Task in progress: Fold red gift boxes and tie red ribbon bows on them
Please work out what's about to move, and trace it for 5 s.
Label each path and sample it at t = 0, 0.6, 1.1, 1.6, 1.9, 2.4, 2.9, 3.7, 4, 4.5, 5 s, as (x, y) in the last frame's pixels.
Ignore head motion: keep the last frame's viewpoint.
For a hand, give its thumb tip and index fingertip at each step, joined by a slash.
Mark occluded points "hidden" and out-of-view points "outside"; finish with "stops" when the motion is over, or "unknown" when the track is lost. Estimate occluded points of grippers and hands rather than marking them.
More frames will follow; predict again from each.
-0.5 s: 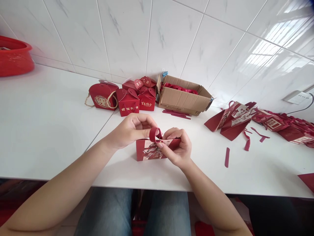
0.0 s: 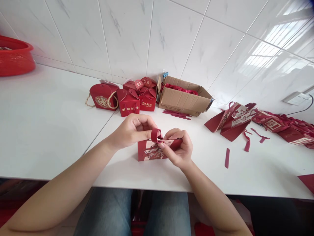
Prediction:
red gift box with illustrated front: (153, 150) (157, 147) (162, 140) (163, 138) (165, 137) (165, 138) (165, 138) (166, 145) (161, 150) (193, 126) (213, 121)
red ribbon handle loop: (155, 134) (157, 138) (155, 141) (156, 139) (159, 141) (159, 139) (159, 139) (165, 130) (162, 132) (206, 110) (226, 107)
left hand: (162, 134)/(158, 134) (158, 137)/(159, 141) (161, 141)/(159, 140) (162, 139)/(160, 137) (162, 141)/(162, 139) (158, 139)/(167, 127) (161, 140)/(160, 127) (162, 135)/(164, 131) (163, 135)/(162, 136) (160, 136)/(160, 119) (159, 139)/(160, 120)
right hand: (161, 144)/(172, 143) (164, 143)/(174, 142) (163, 140)/(174, 146) (165, 138)/(176, 144) (167, 139)/(183, 142) (166, 140)/(182, 146) (166, 140)/(181, 144) (165, 137)/(168, 136) (165, 141)/(168, 141) (197, 116)/(201, 117) (203, 126)/(218, 124)

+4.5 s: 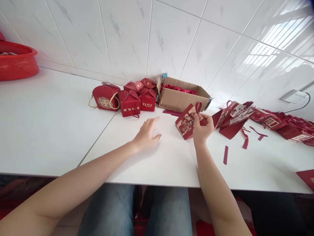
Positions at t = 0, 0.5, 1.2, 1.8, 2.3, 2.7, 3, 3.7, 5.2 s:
red gift box with illustrated front: (188, 122) (207, 118) (210, 116) (211, 116) (217, 121) stops
red ribbon handle loop: (198, 107) (218, 105) (218, 102) (219, 102) (227, 103) stops
red gift box with gold emblem and red cord: (130, 104) (130, 104) (130, 104) (128, 105) (142, 112) (141, 113) (141, 112) (123, 105) (137, 106)
cardboard box of red ribbons: (183, 96) (183, 96) (183, 96) (183, 96) (183, 96) (183, 96) (185, 93) (185, 93) (190, 92)
left hand: (160, 134)/(160, 118) (160, 137)/(160, 120) (133, 108)/(117, 95) (121, 101)/(119, 100) (129, 106)/(126, 102) (134, 108)/(126, 101) (134, 108)/(128, 101) (142, 121)/(146, 112) (198, 96)/(200, 97)
right hand: (195, 115)/(199, 116) (202, 125)/(217, 123) (209, 121)/(224, 122) (215, 122)/(226, 121) (194, 110)/(207, 100) (181, 103)/(183, 97) (182, 102)/(181, 103) (182, 107)/(180, 106) (184, 104)/(186, 104)

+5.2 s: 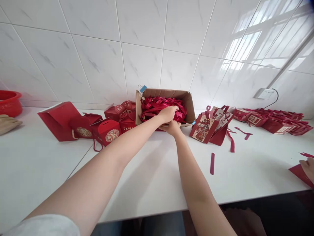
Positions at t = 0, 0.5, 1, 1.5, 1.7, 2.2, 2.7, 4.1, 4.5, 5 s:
cardboard box of red ribbons: (164, 109) (164, 109) (166, 110) (168, 110) (166, 110) (165, 110) (165, 110) (161, 114) (158, 117) (158, 117)
white card with red wedding print: hidden hidden (165, 105) (151, 114) (136, 129) (132, 121) (141, 115) (118, 158) (117, 168) (118, 171)
dark red ribbon strip: hidden hidden hidden hidden hidden hidden hidden (137, 149) (139, 162) (136, 164)
left hand: (173, 111)/(177, 111) (169, 112)/(166, 112) (164, 98)/(163, 95) (148, 108)/(149, 108) (140, 121)/(143, 121) (142, 114)/(145, 114) (150, 110)/(151, 109) (135, 137)/(135, 138) (141, 149)/(141, 151) (141, 150)/(139, 154)
right hand: (165, 120)/(167, 119) (164, 120)/(163, 125) (161, 124)/(162, 122) (162, 123)/(164, 116) (162, 123)/(164, 118) (165, 124)/(167, 124) (165, 124)/(166, 124) (167, 120)/(168, 109) (141, 151)/(140, 145) (143, 152)/(141, 151)

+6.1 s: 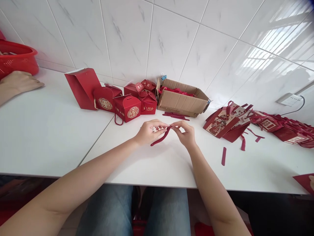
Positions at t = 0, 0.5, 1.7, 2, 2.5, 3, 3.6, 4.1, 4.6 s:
dark red ribbon strip: (162, 137) (165, 138) (159, 138) (158, 137) (158, 134) (157, 135) (158, 133) (155, 135) (157, 136)
left hand: (167, 130)/(169, 127) (166, 129)/(166, 128) (98, 159)/(100, 157) (165, 124)/(163, 131) (162, 131)/(160, 136) (163, 131)/(161, 130) (163, 133)/(163, 130) (162, 129)/(160, 130) (163, 129)/(161, 129)
right hand: (172, 127)/(171, 127) (168, 128)/(168, 129) (171, 128)/(169, 128) (168, 129)/(164, 131) (164, 132)/(160, 134) (164, 133)/(160, 135) (164, 134)/(158, 136) (162, 134)/(157, 136) (162, 132)/(160, 130)

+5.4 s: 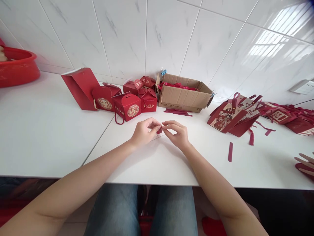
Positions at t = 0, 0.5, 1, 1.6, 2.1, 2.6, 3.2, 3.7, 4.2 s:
white card with red wedding print: (156, 134) (156, 134) (156, 134) hidden hidden (153, 131) (164, 139) (175, 111) (169, 127)
dark red ribbon strip: (160, 130) (177, 124) (175, 124) hidden hidden hidden hidden hidden hidden
plain red tapered gift box: (81, 88) (80, 83) (61, 88) (166, 132) (168, 132) (182, 123) (186, 117) (170, 136) (169, 138)
left hand: (162, 126)/(160, 126) (91, 86)/(54, 76) (42, 75)/(31, 65) (160, 121)/(156, 119) (163, 120)/(159, 118) (158, 142)/(149, 126) (145, 159)/(169, 121) (165, 116)/(168, 96) (168, 116)/(166, 113)
right hand: (163, 129)/(162, 130) (184, 123)/(184, 122) (185, 119)/(186, 115) (176, 121)/(173, 115) (178, 119)/(178, 113) (202, 109)/(199, 110) (203, 109)/(201, 109) (185, 118)/(181, 115) unknown

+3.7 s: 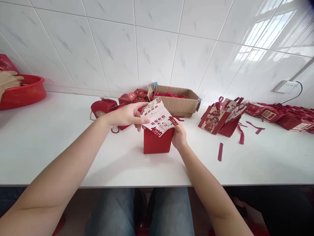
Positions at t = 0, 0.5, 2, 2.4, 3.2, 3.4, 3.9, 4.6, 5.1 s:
white card with red wedding print: (158, 118) (156, 132) (155, 133) (155, 133) (146, 127) (145, 128) (147, 128) (149, 132) (151, 135)
dark red ribbon strip: hidden hidden hidden hidden (170, 129) (169, 129) (177, 119) (148, 146) (140, 140)
plain red tapered gift box: (158, 140) (157, 141) (153, 142) (153, 142) (144, 136) (143, 136) (143, 136) (145, 136) (146, 138)
left hand: (150, 122)/(154, 106) (155, 122)/(155, 120) (155, 124)/(152, 124) (157, 126)/(154, 122) (146, 122)/(141, 124) (146, 122)/(141, 123) (147, 123)/(144, 122) (154, 132)/(154, 128) (153, 140)/(155, 131)

